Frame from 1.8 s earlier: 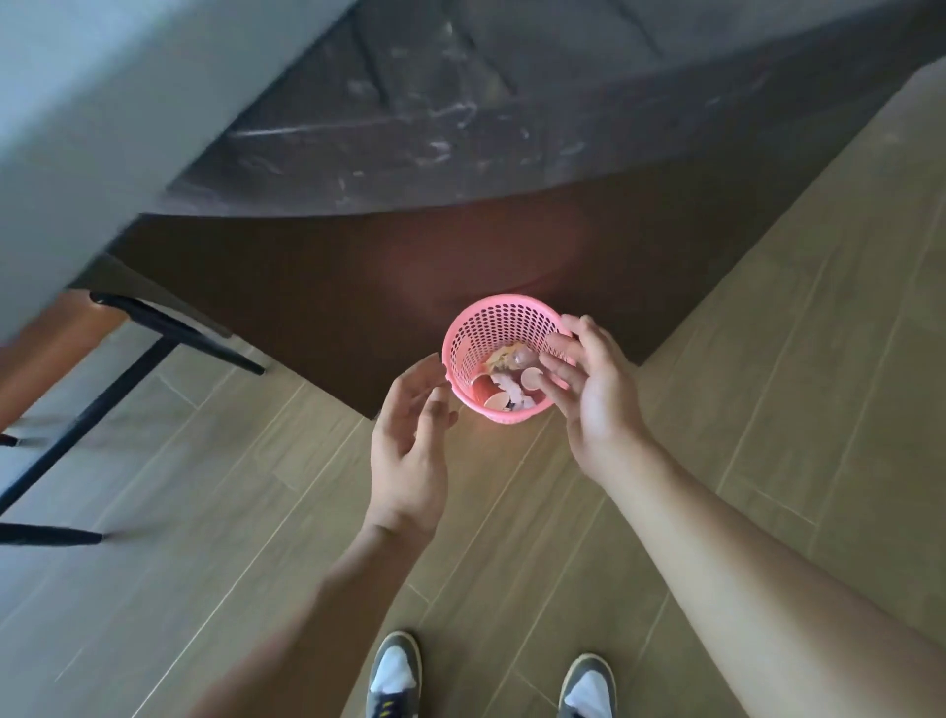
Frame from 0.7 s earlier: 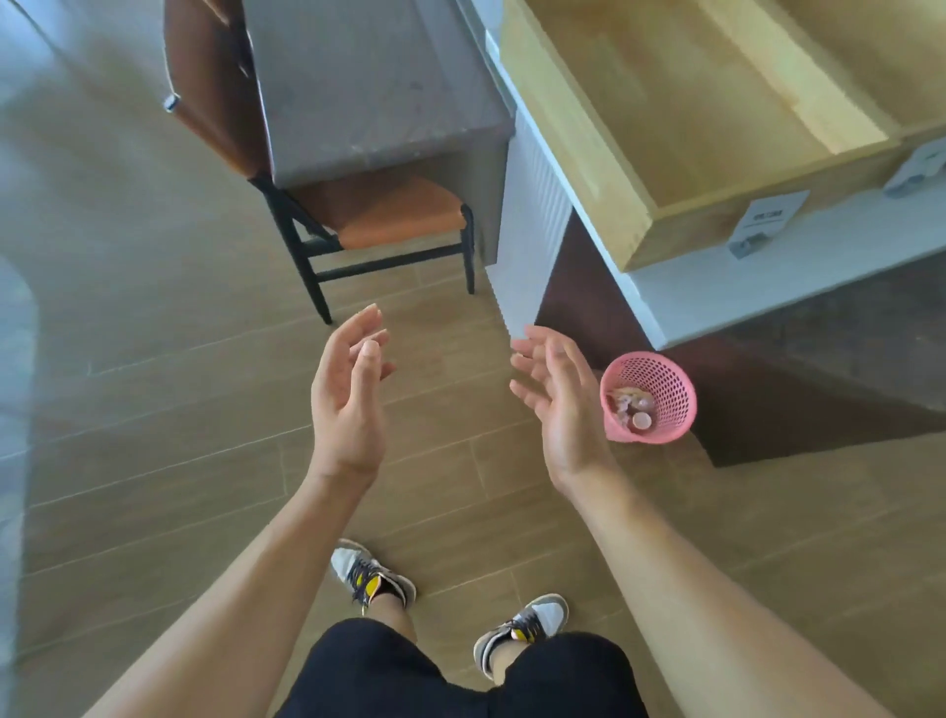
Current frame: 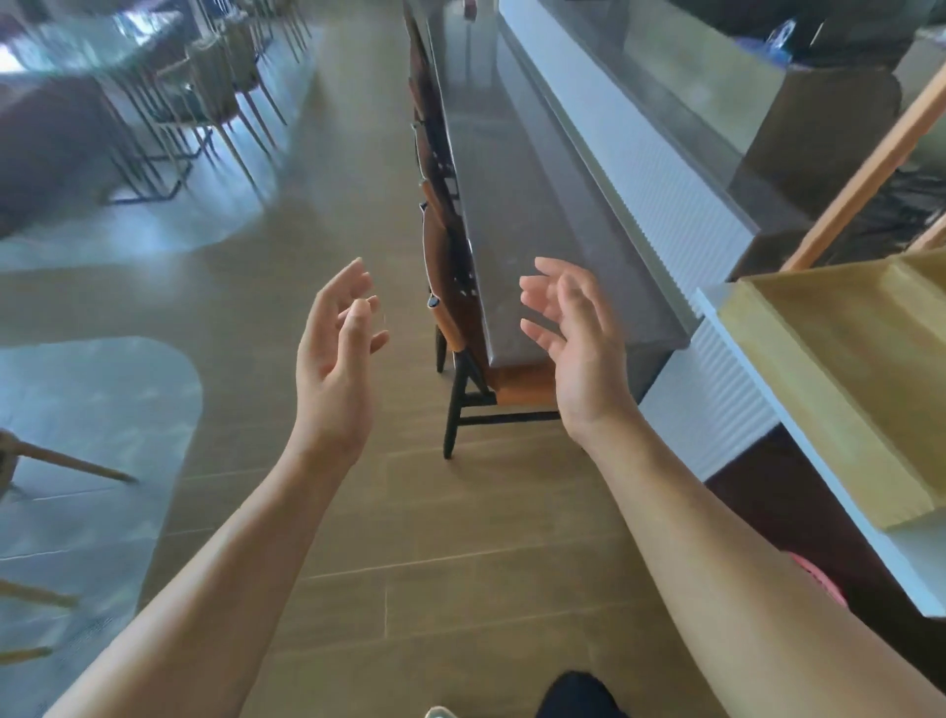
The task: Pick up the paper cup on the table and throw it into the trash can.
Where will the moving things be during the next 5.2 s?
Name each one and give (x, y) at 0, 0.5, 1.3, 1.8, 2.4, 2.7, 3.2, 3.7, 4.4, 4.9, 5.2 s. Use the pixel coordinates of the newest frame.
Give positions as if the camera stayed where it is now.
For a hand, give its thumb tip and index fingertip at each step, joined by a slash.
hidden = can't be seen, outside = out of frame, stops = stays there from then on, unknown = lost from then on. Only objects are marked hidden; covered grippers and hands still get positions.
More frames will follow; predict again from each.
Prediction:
left hand: (355, 299)/(366, 262) (258, 99)/(269, 73) outside outside outside outside outside outside outside outside outside
right hand: (559, 275)/(534, 264) (435, 57)/(411, 59) outside outside outside outside outside outside outside outside outside

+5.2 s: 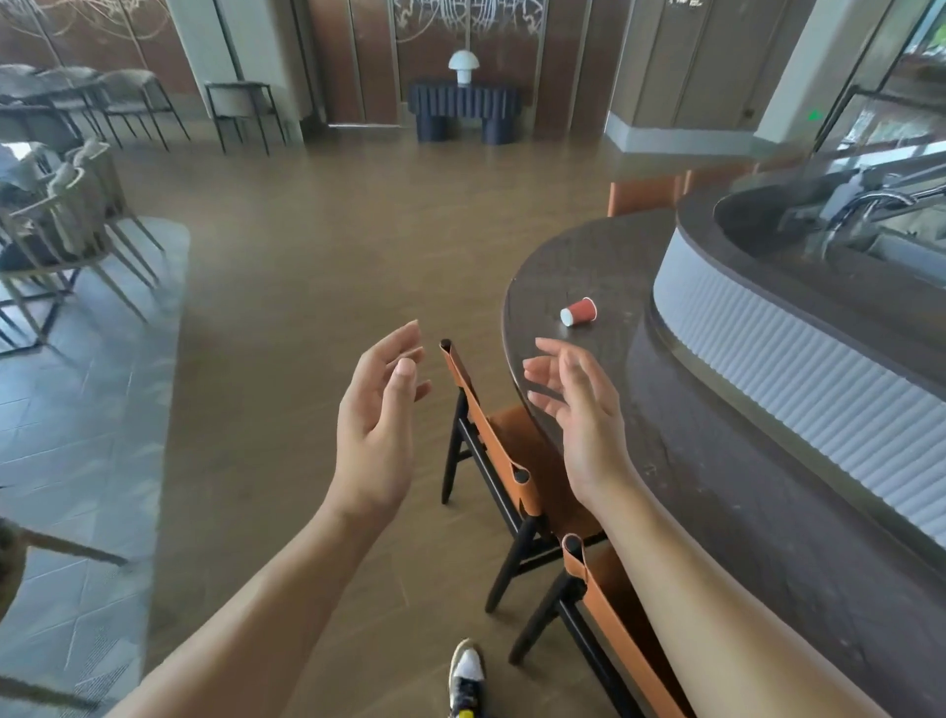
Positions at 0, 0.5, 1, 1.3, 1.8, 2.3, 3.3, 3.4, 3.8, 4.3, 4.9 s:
red paper cup: (579, 312) (579, 312) (579, 312) (579, 312) (578, 311) (596, 323) (757, 465) (792, 540) outside hidden hidden
left hand: (402, 359)/(417, 326) (461, 221)/(471, 214) (538, 215)/(545, 211) (568, 245)/(572, 233) (581, 313)/(581, 290) (600, 321)/(595, 299) (753, 464)/(802, 410) (784, 541)/(847, 478) outside unknown
right hand: (562, 350)/(534, 341) (542, 233)/(529, 232) (597, 228)/(592, 228) (615, 255)/(618, 256) (611, 303)/(616, 311) (628, 319)/(634, 332) (788, 520)/(834, 548) (818, 661)/(884, 703) unknown

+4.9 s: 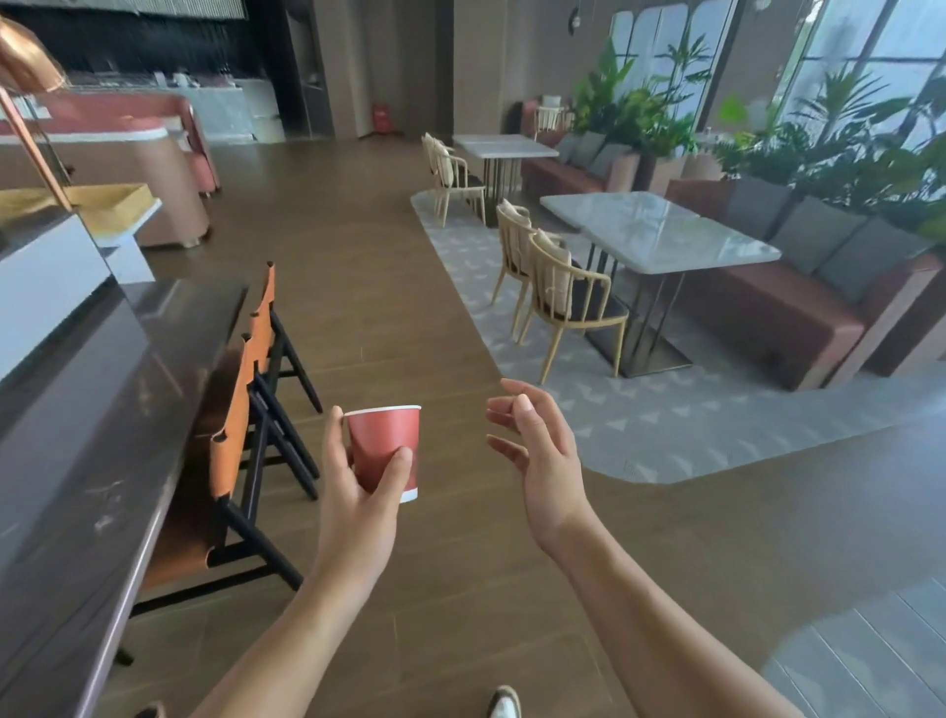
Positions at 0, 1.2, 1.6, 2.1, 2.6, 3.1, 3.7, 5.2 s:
red paper cup: (384, 452) (360, 171) (351, 159) (330, 143) (276, 137) (243, 133) (224, 121) (122, 133)
left hand: (401, 451)/(337, 403) (365, 175)/(337, 162) (356, 162)/(333, 154) (333, 150)/(309, 143) (279, 150)/(257, 139) (248, 146)/(223, 141) (228, 135)/(205, 133) (125, 150)/(112, 158)
right hand: (518, 399)/(494, 385) (414, 153)/(408, 157) (399, 148)/(394, 153) (366, 126)/(360, 132) (303, 120)/(296, 124) (257, 123)/(250, 126) (229, 116)/(223, 121) (101, 137)/(96, 143)

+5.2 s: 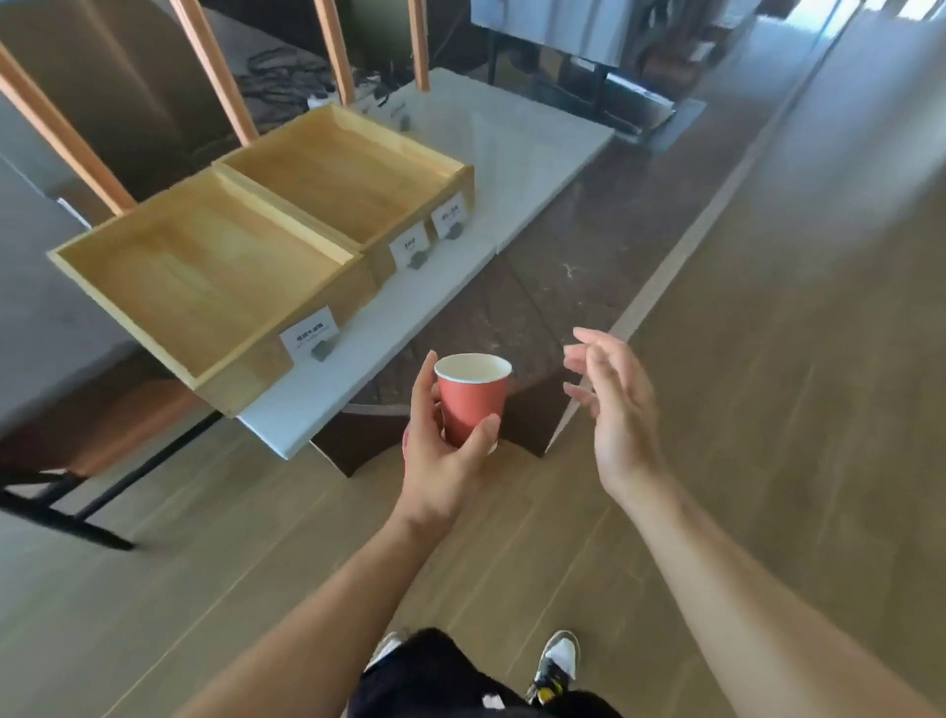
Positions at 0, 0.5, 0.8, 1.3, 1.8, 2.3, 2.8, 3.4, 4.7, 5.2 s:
red paper cup: (473, 398) (438, 472) (416, 481) (423, 482) (440, 474) (426, 447) (426, 447) hidden hidden hidden
left hand: (501, 420)/(438, 354) (462, 493)/(418, 446) (441, 501)/(411, 467) (439, 493)/(417, 472) (447, 494)/(422, 466) (418, 486)/(387, 460) (415, 478)/(390, 452) (310, 528)/(294, 509) unknown
right hand: (594, 346)/(571, 329) (505, 425)/(496, 414) (479, 462)/(472, 450) (445, 475)/(447, 463) (435, 471)/(450, 455) (456, 434)/(472, 424) (460, 441)/(459, 430) (396, 475)/(387, 459) outside outside

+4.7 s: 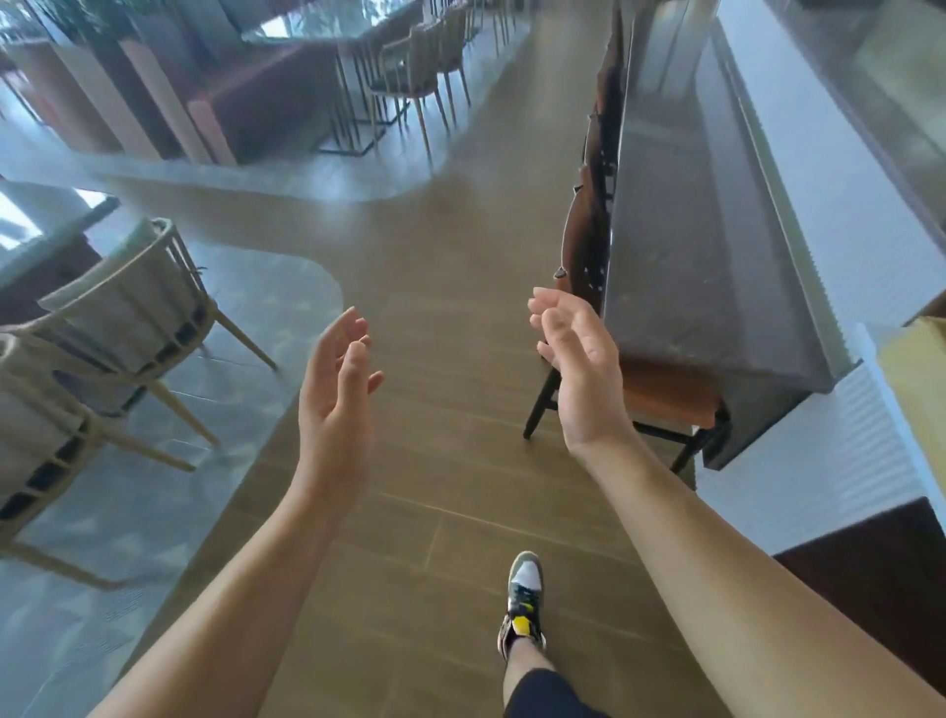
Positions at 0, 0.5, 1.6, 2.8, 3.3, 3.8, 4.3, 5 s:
left hand: (352, 343)/(358, 308) (344, 98)/(349, 84) outside outside outside outside outside outside
right hand: (547, 309)/(528, 295) (489, 76)/(475, 79) outside outside outside outside outside outside

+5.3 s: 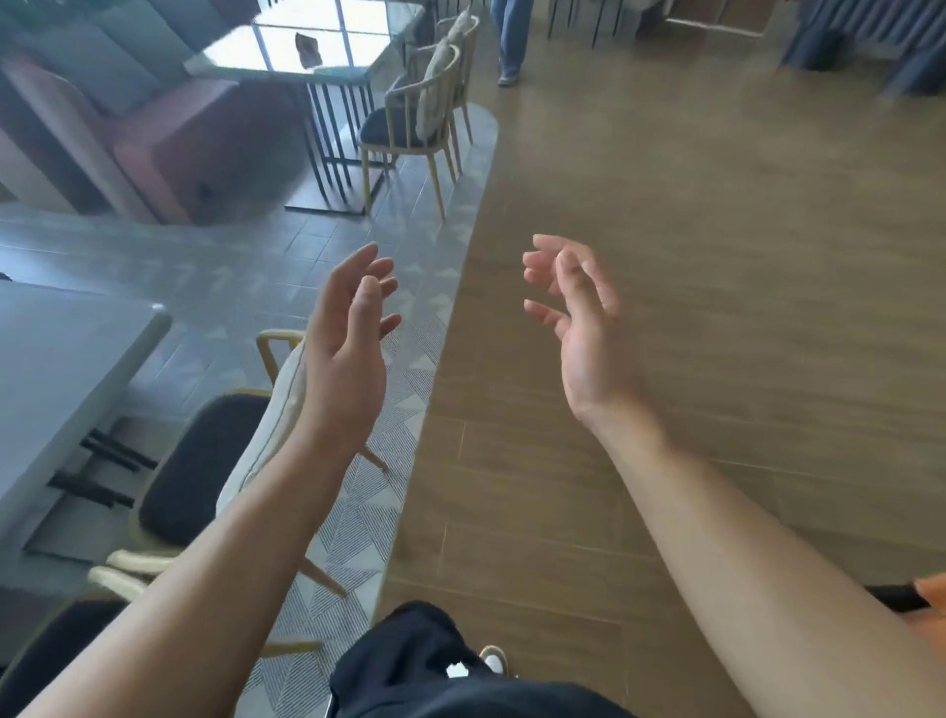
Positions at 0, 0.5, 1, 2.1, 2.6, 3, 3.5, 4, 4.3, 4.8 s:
red paper cup: (307, 49) (307, 49) (307, 49) (307, 49) (307, 49) (307, 49) (307, 49) (305, 47) (298, 45) (242, 4)
left hand: (365, 277)/(378, 246) (378, 104)/(384, 90) (358, 37)/(361, 31) outside outside outside outside (270, 4)/(268, 6) (261, 4)/(258, 7) outside
right hand: (559, 253)/(530, 248) (488, 83)/(474, 87) (437, 12)/(429, 24) outside outside outside outside/(308, 3) (303, 52)/(307, 41) (297, 50)/(299, 40) (241, 8)/(238, 0)

